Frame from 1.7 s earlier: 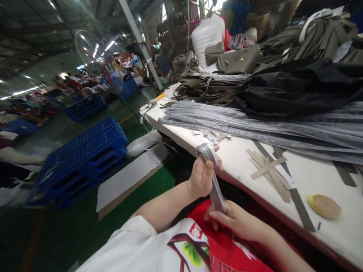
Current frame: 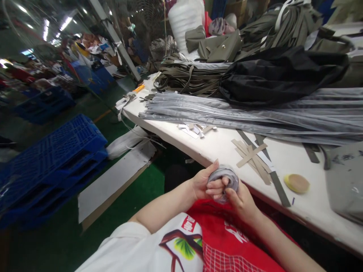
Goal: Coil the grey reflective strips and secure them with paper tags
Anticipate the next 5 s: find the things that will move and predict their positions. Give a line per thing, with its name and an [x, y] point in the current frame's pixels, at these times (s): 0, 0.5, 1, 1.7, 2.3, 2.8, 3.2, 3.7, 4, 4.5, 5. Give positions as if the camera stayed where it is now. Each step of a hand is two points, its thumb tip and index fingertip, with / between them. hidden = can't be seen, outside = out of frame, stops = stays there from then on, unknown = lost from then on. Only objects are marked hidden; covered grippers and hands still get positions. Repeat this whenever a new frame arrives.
grey reflective strip: [223, 183] [227, 213] [217, 210] [218, 208] [220, 213] [218, 212] [218, 212] [218, 214] [220, 214] [215, 209] [239, 198]
paper tag: [252, 156] [252, 156] [256, 152] [230, 209] [226, 199] [224, 195] [223, 194] [222, 195] [223, 196] [220, 198] [242, 195]
left hand: [218, 160]/[225, 184] [236, 198]/[240, 201] [225, 192]/[228, 200] [222, 187]/[227, 194] [229, 201]/[226, 206] [224, 201]/[222, 205] [222, 200]/[220, 203] [224, 197]/[220, 200] [225, 201]/[220, 195] [226, 208]/[224, 200] [245, 192]/[241, 189]
right hand: [228, 185]/[221, 179] [233, 199]/[233, 206] [253, 160]/[246, 156] [228, 209]/[225, 206] [226, 189]/[228, 199] [220, 191]/[218, 194] [221, 190]/[220, 196] [227, 192]/[221, 194] [223, 197]/[223, 198] [229, 203]/[223, 201] outside

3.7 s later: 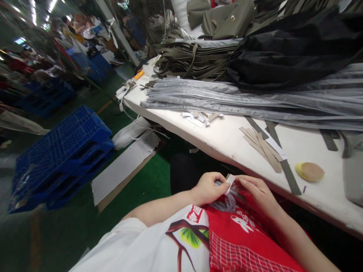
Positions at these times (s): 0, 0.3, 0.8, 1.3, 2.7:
grey reflective strip: [225, 201] [227, 201] [222, 196] [248, 186] [245, 169]
paper tag: [230, 183] [231, 184] [228, 186] [255, 183] [252, 171]
left hand: [231, 185]/[227, 188] [233, 189]/[227, 183] [234, 195]/[232, 188] [256, 180]/[250, 177] [250, 171]/[246, 165]
right hand: [235, 180]/[228, 182] [230, 185]/[230, 186] [237, 191]/[230, 188] outside [272, 188]/[265, 193]

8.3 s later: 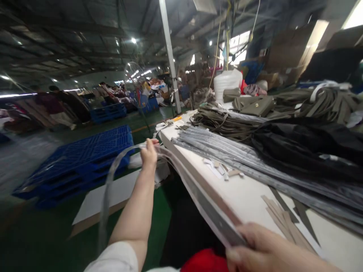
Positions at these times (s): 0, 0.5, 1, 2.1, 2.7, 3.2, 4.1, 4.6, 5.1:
grey reflective strip: [167, 157] [208, 206] [204, 230] [203, 200] [203, 199] [227, 217] [218, 199] [228, 229] outside
left hand: [150, 140]/[160, 145] [205, 229]/[206, 246] [202, 233]/[199, 251] [207, 210]/[212, 188] [205, 205]/[215, 193] [220, 198]/[239, 223] [225, 206]/[227, 202] [227, 204]/[233, 243] [256, 247]/[261, 247]
right hand: [217, 235]/[220, 254] [211, 192]/[208, 193] [214, 230]/[212, 227] [209, 269]/outside [206, 267]/outside [228, 235]/[220, 232] [224, 244]/[217, 259] [244, 227]/[236, 236] [251, 270]/outside

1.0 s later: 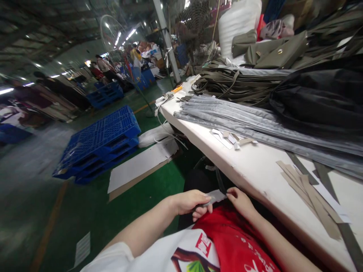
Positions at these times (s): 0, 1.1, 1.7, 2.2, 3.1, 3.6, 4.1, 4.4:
grey reflective strip: [216, 196] [213, 173] [214, 173] [242, 189] [231, 171] [241, 197] [265, 235] [255, 246]
left hand: [214, 200]/[212, 214] [219, 185]/[223, 161] [217, 180]/[228, 166] [235, 172]/[257, 194] [242, 179]/[241, 173] [241, 175]/[248, 210] [273, 212]/[277, 210] [271, 233]/[270, 240]
right hand: [225, 194]/[222, 192] [224, 234]/[224, 241] [221, 233]/[220, 239] [242, 203]/[233, 200] [240, 214]/[231, 223] [260, 195]/[249, 201] [266, 230]/[260, 231] [300, 218]/[295, 220]

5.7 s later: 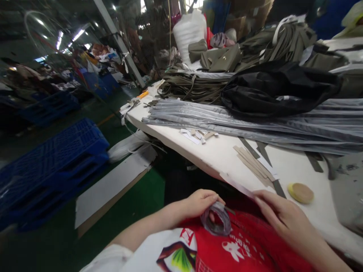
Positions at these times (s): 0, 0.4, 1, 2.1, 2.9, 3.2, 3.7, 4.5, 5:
grey reflective strip: [216, 219] [217, 217] [217, 218] [218, 223] [217, 216] [225, 207] [241, 199] [236, 205] [234, 199]
paper tag: [238, 186] [233, 228] [229, 212] [224, 204] [224, 209] [230, 203] [245, 196] [244, 208] [242, 202]
left hand: [221, 197]/[224, 207] [223, 197]/[225, 206] [221, 198]/[225, 206] [223, 210]/[222, 211] [227, 216]/[225, 210] [234, 195]/[232, 196] [246, 190]/[243, 191] [241, 212]/[245, 207] [240, 207]/[247, 202]
right hand: [257, 202]/[253, 202] [246, 239]/[266, 257] [226, 210]/[233, 219] [227, 201]/[225, 209] [232, 210]/[225, 212] [242, 212]/[230, 199] [249, 211]/[250, 191] [246, 202]/[246, 206] [250, 206]/[243, 206]

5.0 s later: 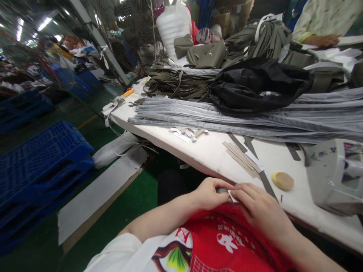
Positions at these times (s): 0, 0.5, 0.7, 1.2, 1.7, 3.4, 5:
grey reflective strip: [225, 193] [228, 188] [233, 184] [233, 184] [234, 183] [231, 162] [257, 78]
paper tag: [232, 196] [232, 186] [232, 185] [233, 184] [235, 186] [230, 166] hidden
left hand: [231, 201]/[237, 195] [237, 181]/[236, 180] [236, 180]/[234, 178] [239, 178]/[236, 179] [238, 180]/[235, 180] [218, 173]/[218, 161] [218, 132]/[214, 136]
right hand: [240, 199]/[234, 200] [240, 203]/[229, 187] [270, 200]/[263, 182] outside unknown

